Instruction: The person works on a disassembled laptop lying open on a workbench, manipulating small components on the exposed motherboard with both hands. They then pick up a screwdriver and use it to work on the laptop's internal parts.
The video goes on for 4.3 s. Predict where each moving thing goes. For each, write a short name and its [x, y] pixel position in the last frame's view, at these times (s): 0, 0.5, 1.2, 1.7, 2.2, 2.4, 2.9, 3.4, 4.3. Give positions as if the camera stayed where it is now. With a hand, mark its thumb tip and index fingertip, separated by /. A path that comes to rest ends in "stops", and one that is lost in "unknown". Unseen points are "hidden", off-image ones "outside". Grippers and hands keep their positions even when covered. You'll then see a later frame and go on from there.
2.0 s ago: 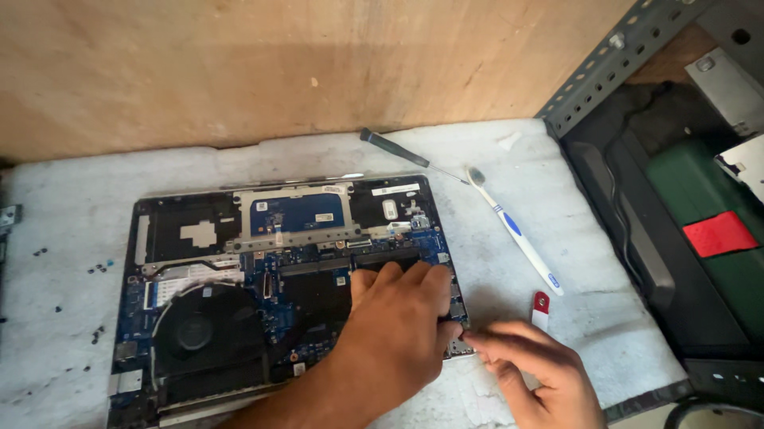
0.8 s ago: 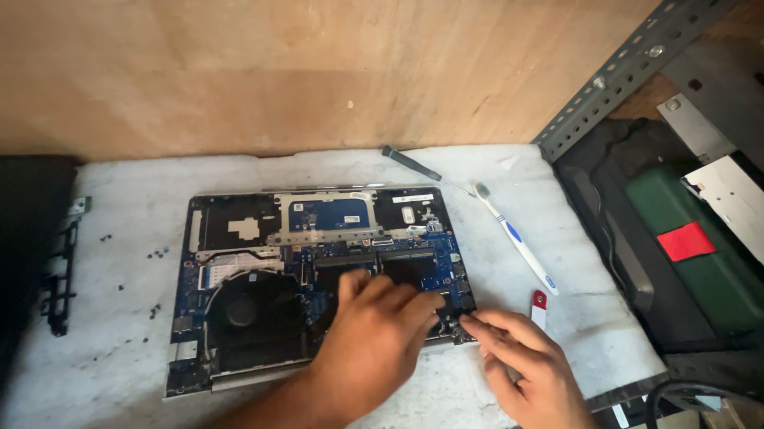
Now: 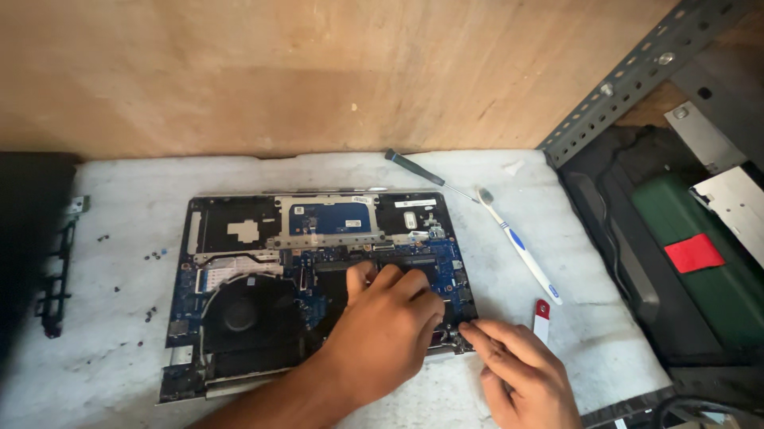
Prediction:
left hand: [432, 324]/[432, 324] [430, 327]/[425, 325] [420, 349]/[454, 330] [442, 381]/[458, 341] [435, 384]/[445, 360] [442, 383]/[453, 352] [422, 338]/[443, 313] [413, 329]/[429, 317] [420, 354]/[433, 349]
right hand: [494, 363]/[467, 329] [503, 360]/[478, 321] [496, 359]/[471, 324] [463, 379]/[468, 339] [479, 374]/[464, 349] [469, 382]/[471, 341] [468, 381]/[477, 349] [438, 376]/[452, 336] [459, 363]/[451, 341]

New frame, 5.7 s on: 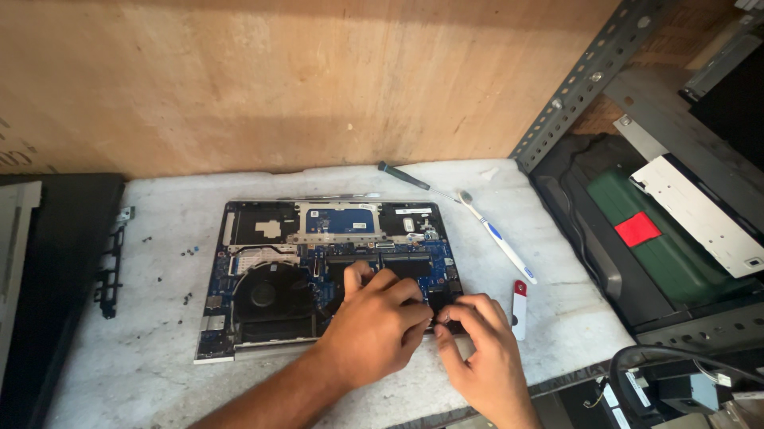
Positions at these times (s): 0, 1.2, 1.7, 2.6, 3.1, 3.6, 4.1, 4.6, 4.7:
left hand: [419, 326]/[424, 327] [422, 320]/[419, 318] [417, 316]/[419, 313] [423, 314]/[420, 312] [423, 321]/[418, 319] [423, 306]/[423, 307] [415, 325]/[414, 326] [419, 327]/[423, 323] [418, 329]/[424, 323]
right hand: [439, 330]/[445, 317] [439, 331]/[441, 312] [436, 334]/[438, 316] [442, 338]/[439, 317] [449, 332]/[450, 315] [444, 331]/[444, 294] [442, 333]/[445, 316] [439, 331]/[440, 312] [439, 332]/[439, 313]

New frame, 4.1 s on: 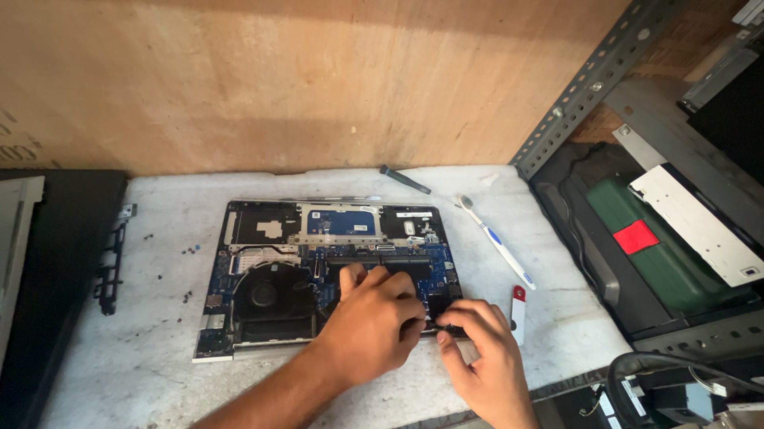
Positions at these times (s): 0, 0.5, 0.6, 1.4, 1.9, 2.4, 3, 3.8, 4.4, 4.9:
left hand: [415, 328]/[413, 329] [418, 330]/[423, 326] [417, 332]/[423, 326] [423, 314]/[419, 314] [417, 314]/[417, 315] [414, 334]/[414, 334] [413, 340]/[418, 329] [413, 327]/[417, 321] [425, 323]/[423, 320] [421, 317]/[420, 318]

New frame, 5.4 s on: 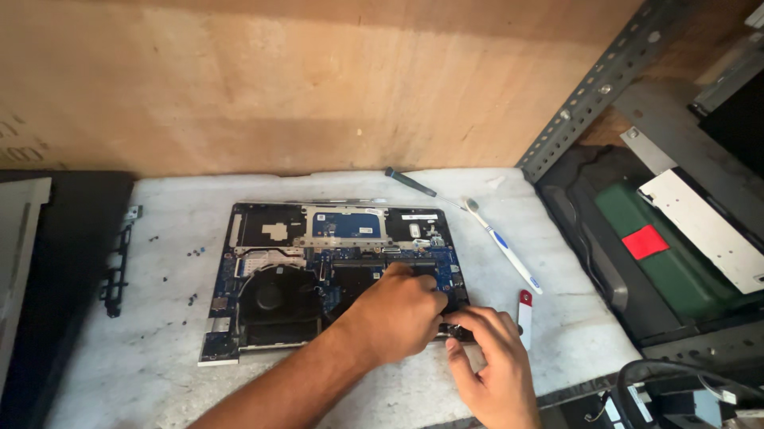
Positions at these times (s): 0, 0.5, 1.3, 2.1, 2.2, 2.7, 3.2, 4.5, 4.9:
open laptop with exposed motherboard: [337, 278] [337, 278] [337, 278] [337, 278] [337, 278] [337, 278] [342, 278] [344, 288] [349, 296]
left hand: [434, 326]/[428, 319] [433, 323]/[433, 314] [421, 319]/[425, 314] [435, 318]/[434, 311] [437, 314]/[435, 308] [294, 244]/[290, 238] [252, 233]/[230, 220] [218, 253]/[216, 256] [228, 246]/[217, 256]
right hand: [450, 341]/[453, 316] [450, 342]/[456, 318] [450, 343]/[451, 318] [470, 338]/[464, 331] [477, 338]/[466, 332] [490, 346]/[488, 330] [492, 339]/[492, 302] [532, 316]/[537, 292] [518, 235]/[514, 227]

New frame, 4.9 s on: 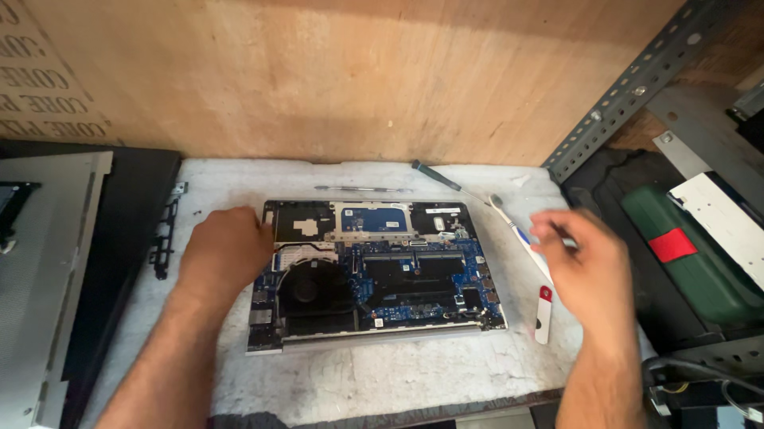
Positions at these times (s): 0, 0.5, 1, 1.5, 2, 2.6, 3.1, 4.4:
green-handled screwdriver: [445, 180] [445, 178] [502, 147] [453, 183] [452, 190] [435, 200] [434, 198] [460, 216]
left hand: [262, 224]/[251, 234] [242, 208]/[246, 199] [196, 235]/[211, 227] [189, 229]/[191, 230] [234, 274]/[246, 269] [184, 266]/[187, 265] [196, 272]/[197, 263] [390, 263]/[392, 267]
right hand: [542, 229]/[538, 221] [451, 187]/[450, 170] [495, 159]/[508, 151] [445, 191]/[462, 179] [441, 206]/[456, 178] [431, 219]/[439, 174] [429, 214]/[438, 172] [441, 228]/[522, 172]

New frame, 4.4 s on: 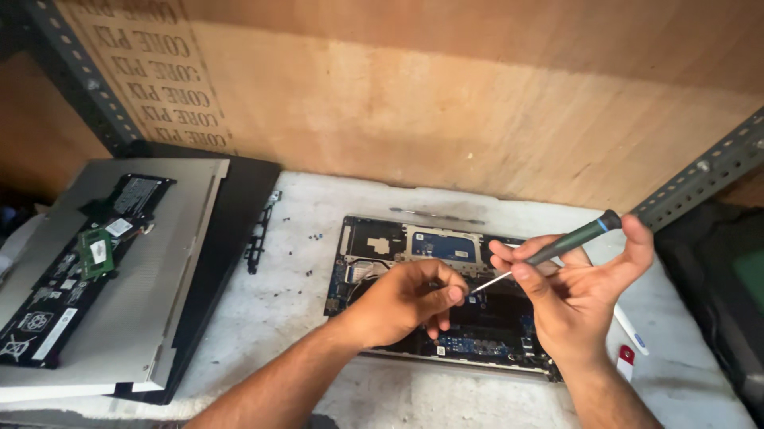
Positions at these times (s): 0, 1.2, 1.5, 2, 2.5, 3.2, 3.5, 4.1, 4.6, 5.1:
green-handled screwdriver: [543, 255] [553, 268] [553, 275] [671, 303] [670, 372] [645, 375] [649, 377] [648, 378] [640, 377] [637, 380]
tiny black screw: [468, 294] [462, 280] [465, 281] [557, 317] [577, 376] hidden hidden hidden hidden hidden
left hand: [460, 293]/[461, 297] [453, 280]/[453, 290] [454, 282]/[455, 290] [471, 309]/[476, 292] [548, 383]/[556, 367] [533, 391]/[537, 367] [513, 376]/[525, 366] stops
right hand: [519, 265]/[616, 218] [520, 269]/[618, 262] [521, 283]/[616, 262] [637, 299]/outside [644, 366]/outside [614, 376]/[723, 368] [621, 378]/[733, 370] [621, 380]/[734, 376] [612, 381]/[718, 369] [598, 386]/[713, 382]

